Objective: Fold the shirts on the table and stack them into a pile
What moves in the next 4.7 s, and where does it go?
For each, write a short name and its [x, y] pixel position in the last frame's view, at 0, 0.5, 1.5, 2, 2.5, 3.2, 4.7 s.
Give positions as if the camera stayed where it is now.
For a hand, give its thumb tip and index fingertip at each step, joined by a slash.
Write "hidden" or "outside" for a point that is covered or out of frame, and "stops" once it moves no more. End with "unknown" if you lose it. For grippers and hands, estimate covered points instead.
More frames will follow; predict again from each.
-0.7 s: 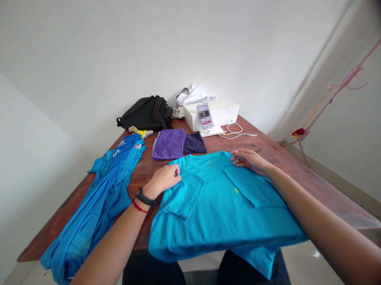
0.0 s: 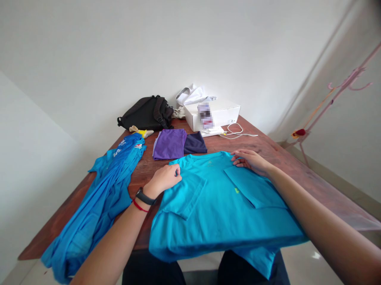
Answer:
left hand: [178, 176]/[179, 177] [178, 176]/[179, 177] [178, 193]/[174, 188] [154, 213]/[159, 215] [180, 199]/[185, 198] [199, 177]/[198, 178] [198, 217]/[197, 191]
right hand: [235, 154]/[232, 155] [234, 154]/[231, 155] [233, 154]/[231, 155] [233, 154]/[230, 156] [231, 154]/[231, 156] [229, 156]/[229, 157] [229, 174]/[225, 173]

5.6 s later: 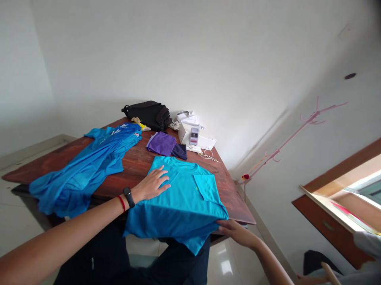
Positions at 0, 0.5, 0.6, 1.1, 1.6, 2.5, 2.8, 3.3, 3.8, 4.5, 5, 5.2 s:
turquoise T-shirt with white print: [179, 202] [174, 200] [174, 200] [173, 199] [174, 198] [175, 194] [175, 196] [174, 193] [177, 194] [182, 217] [186, 215] [189, 213]
left hand: [169, 186]/[170, 181] [201, 210]/[190, 208] [203, 209]/[191, 208] [191, 195]/[187, 202] [192, 197]/[187, 202] [166, 202]/[167, 193] [167, 203]/[169, 189] [174, 210]/[179, 180] [155, 210]/[166, 190] [80, 234]/[97, 227] unknown
right hand: [219, 228]/[213, 227] [206, 193]/[200, 195] [203, 190]/[197, 192] [188, 216]/[189, 216] [188, 218]/[188, 219] [192, 189]/[189, 187] [180, 205]/[177, 192] [174, 204]/[170, 196] [202, 174]/[203, 174] unknown

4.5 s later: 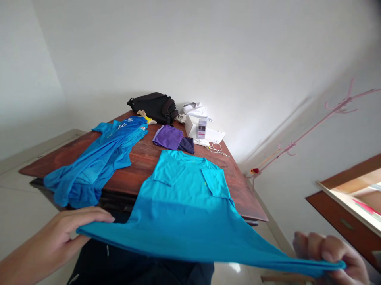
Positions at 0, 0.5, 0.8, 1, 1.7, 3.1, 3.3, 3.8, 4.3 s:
turquoise T-shirt with white print: [190, 212] [196, 211] [199, 210] [194, 191] [189, 194] [186, 188] stops

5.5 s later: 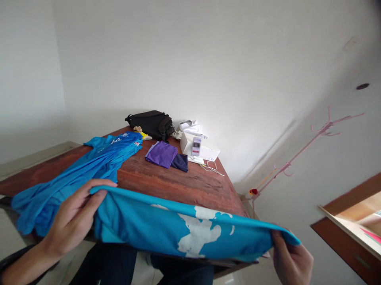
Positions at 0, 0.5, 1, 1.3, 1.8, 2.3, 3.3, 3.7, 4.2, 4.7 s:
turquoise T-shirt with white print: [188, 230] [184, 224] [176, 222] [169, 222] [165, 223] [164, 223] [159, 213] [162, 211] [166, 222] [184, 230]
left hand: [107, 188]/[113, 185] [148, 166]/[148, 172] [178, 170]/[174, 179] [182, 174]/[179, 183] [177, 173]/[174, 181] [175, 174]/[171, 186] [158, 172]/[161, 175] [155, 167]/[158, 169] [159, 171]/[160, 171] [154, 180]/[156, 181]
right hand: [271, 229]/[268, 230] [238, 195]/[236, 198] [192, 174]/[194, 173] [179, 169]/[182, 172] [177, 179]/[179, 178] [175, 179]/[178, 181] [190, 199]/[197, 198] [199, 215]/[208, 212] [216, 233]/[229, 239] [240, 236]/[246, 233]

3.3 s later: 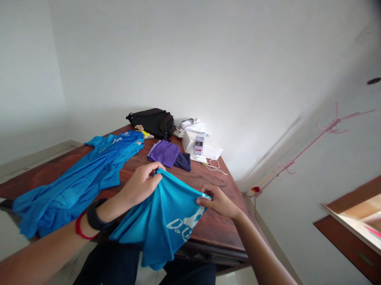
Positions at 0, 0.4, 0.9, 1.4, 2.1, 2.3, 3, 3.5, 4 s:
turquoise T-shirt with white print: [164, 215] [169, 217] [175, 229] [195, 238] [210, 160] [196, 181] [190, 204] stops
left hand: [162, 175]/[165, 177] [160, 171]/[162, 172] [164, 174]/[165, 174] [159, 184]/[161, 185] [188, 129]/[191, 129] [168, 181]/[173, 181] [174, 177]/[177, 174] [193, 201]/[199, 187] [188, 223]/[191, 197]
right hand: [195, 201]/[202, 200] [206, 220]/[215, 217] [225, 241]/[239, 246] [254, 246]/[259, 242] [246, 152]/[245, 154] [228, 205]/[226, 205] [213, 194]/[214, 194] [196, 197]/[196, 186] [192, 198]/[190, 187]

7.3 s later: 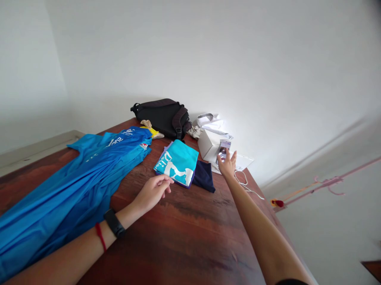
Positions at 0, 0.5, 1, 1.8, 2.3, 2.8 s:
right hand: [218, 156]/[226, 150] [221, 161]/[233, 155] [226, 201]/[227, 190] [218, 156]/[226, 150] [221, 156]/[230, 150] [225, 175]/[225, 175]

